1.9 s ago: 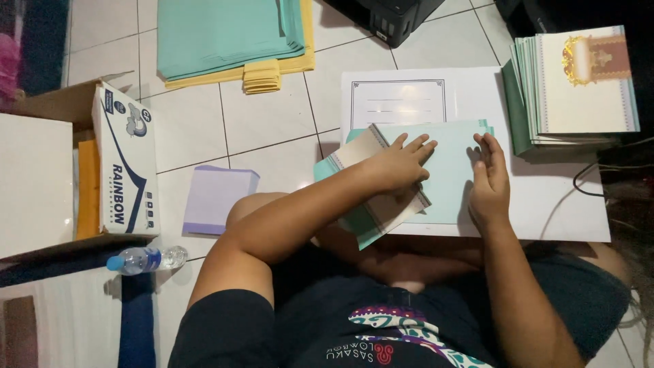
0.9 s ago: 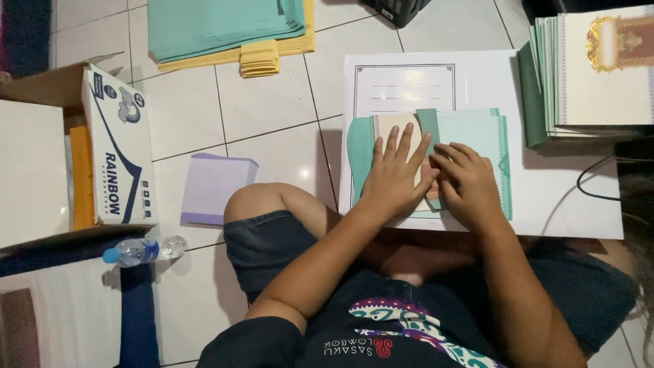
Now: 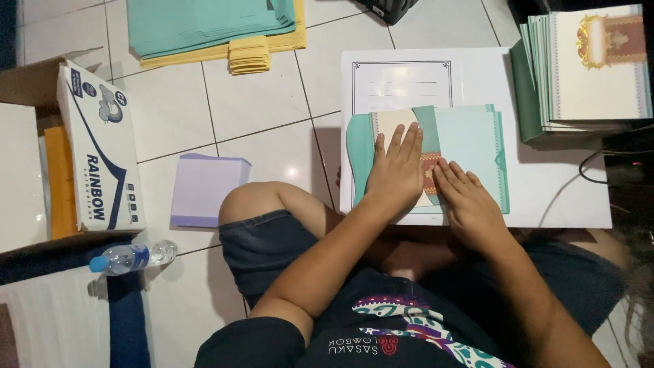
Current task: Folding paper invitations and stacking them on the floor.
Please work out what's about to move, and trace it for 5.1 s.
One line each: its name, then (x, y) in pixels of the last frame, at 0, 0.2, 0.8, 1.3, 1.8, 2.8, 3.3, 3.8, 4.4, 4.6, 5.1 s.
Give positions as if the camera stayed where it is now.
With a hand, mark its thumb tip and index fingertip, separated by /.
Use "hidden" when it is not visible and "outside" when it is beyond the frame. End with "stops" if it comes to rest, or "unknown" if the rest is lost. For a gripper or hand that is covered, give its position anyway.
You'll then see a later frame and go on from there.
cream and teal invitation card: (408, 159) (408, 157) (411, 160) (413, 159) (409, 160) (407, 159) (406, 155) (407, 160) (623, 63) (604, 55) (602, 61)
left hand: (420, 163)/(422, 132) (420, 161)/(421, 132) (433, 171)/(438, 162) (440, 180)/(446, 169) (426, 168)/(424, 137) (438, 185)/(424, 142) (430, 214)/(447, 173) (402, 209)/(430, 185) (456, 180)/(466, 157) (449, 194)/(453, 159) (449, 190)/(445, 153)
right hand: (450, 199)/(433, 167) (442, 159)/(428, 127) (479, 177)/(462, 165) (481, 175)/(461, 165) (440, 178)/(434, 157) (428, 140)/(431, 109) (489, 156)/(468, 137) (487, 160)/(468, 147) (653, 87)/outside (640, 78)/outside (490, 181)/(524, 163)

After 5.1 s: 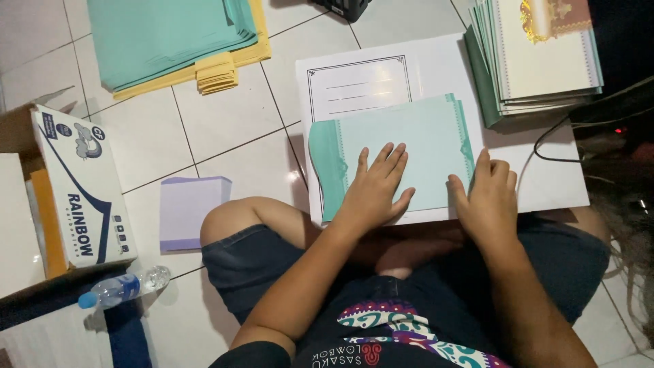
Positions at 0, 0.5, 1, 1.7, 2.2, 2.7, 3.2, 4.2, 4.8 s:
cream and teal invitation card: (392, 159) (396, 158) (390, 158) (373, 165) (371, 166) (367, 164) (343, 189) (389, 170) (374, 172)
left hand: (414, 190)/(406, 154) (411, 187)/(405, 156) (382, 164)/(388, 179) (388, 174)/(388, 146) (387, 173)/(385, 144) (389, 177)/(411, 157) (358, 210)/(381, 162) (376, 157)/(376, 117) (389, 166)/(385, 137)
right hand: (452, 176)/(484, 154) (465, 177)/(476, 151) (397, 229)/(396, 174) (398, 145)/(388, 118) (411, 190)/(397, 161) (450, 139)/(438, 119) (461, 139)/(444, 127) (425, 167)/(419, 136) (407, 167)/(391, 141)

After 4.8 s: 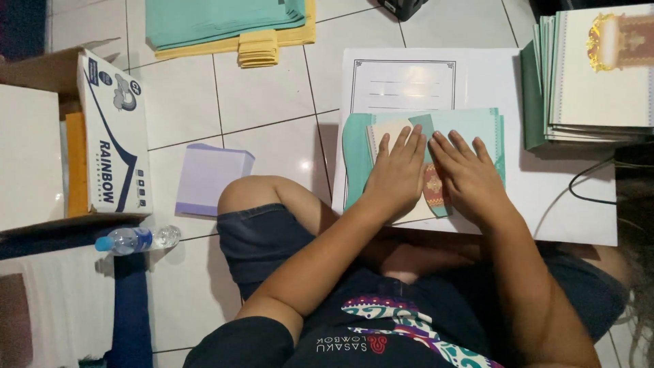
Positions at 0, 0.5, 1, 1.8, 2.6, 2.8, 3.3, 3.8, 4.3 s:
cream and teal invitation card: (407, 170) (405, 169) (405, 171) (429, 168) (412, 165) (413, 163) (420, 160) (426, 166) (436, 165)
left hand: (424, 165)/(424, 136) (419, 159)/(418, 131) (406, 162)/(417, 132) (444, 181)/(451, 166) (430, 160)/(426, 129) (427, 161)/(419, 128) (420, 162)/(414, 128) (415, 162)/(413, 131) (391, 150)/(337, 126)
right hand: (442, 169)/(430, 141) (446, 198)/(437, 167) (431, 147)/(423, 120) (488, 165)/(478, 154) (448, 192)/(430, 161) (432, 152)/(422, 123) (432, 227)/(434, 177) (444, 208)/(426, 178) (453, 193)/(442, 166)

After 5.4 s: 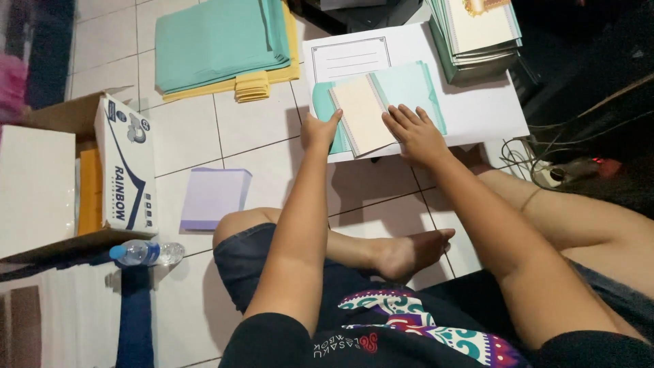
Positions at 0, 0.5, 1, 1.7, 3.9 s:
left hand: (341, 112)/(312, 117) (338, 112)/(315, 116) (342, 113)/(320, 117) (334, 149)/(313, 152) (274, 316)/(262, 302)
right hand: (406, 143)/(383, 112) (396, 134)/(381, 114) (401, 137)/(383, 116) (401, 190)/(380, 161) unknown

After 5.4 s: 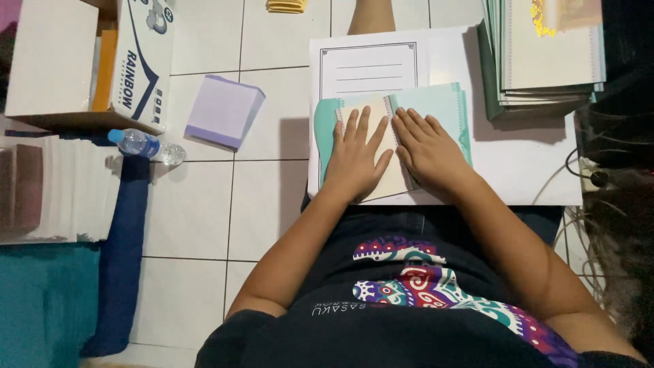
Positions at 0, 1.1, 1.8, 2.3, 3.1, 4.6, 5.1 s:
cream and teal invitation card: (374, 149) (371, 149) (385, 137) (555, 36) (555, 30) stops
cream and teal invitation card: (429, 112) (429, 112) (429, 112) (429, 112) (429, 112) (400, 132) (374, 138)
left hand: (390, 149)/(384, 119) (394, 156)/(357, 118) (383, 173)/(399, 158) (407, 158)/(409, 131) (400, 152)/(400, 123) (390, 124)/(390, 144) (326, 111)/(326, 90)
right hand: (398, 149)/(393, 118) (401, 158)/(394, 128) (433, 150)/(414, 117) (588, 33)/outside (445, 160)/(474, 131) (399, 182)/(399, 142) (401, 172)/(401, 138)

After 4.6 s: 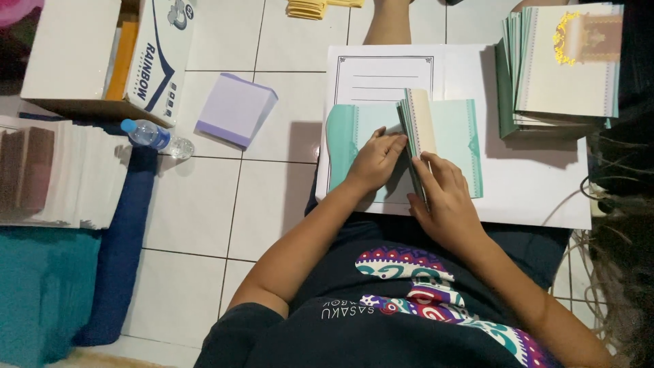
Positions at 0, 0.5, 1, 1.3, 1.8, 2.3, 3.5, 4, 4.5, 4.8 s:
cream and teal invitation card: (411, 145) (386, 150) (381, 153) (382, 154) (384, 152) (377, 155) (410, 149) (397, 157) (389, 155) (391, 156)
left hand: (405, 137)/(402, 156) (342, 120)/(344, 100) (395, 153)/(400, 125) (389, 146)/(390, 118) (389, 145)/(385, 116) (397, 178)/(417, 150) (378, 132)/(363, 105) (391, 149)/(401, 126) (410, 156)/(407, 122) (403, 157)/(408, 128)
right hand: (410, 194)/(413, 155) (413, 184)/(415, 151) (403, 169)/(409, 137) (403, 151)/(409, 121) (402, 141)/(409, 113) (432, 176)/(436, 138) (449, 170)/(453, 142) (437, 176)/(450, 137) (426, 176)/(410, 154) (421, 144)/(409, 109)

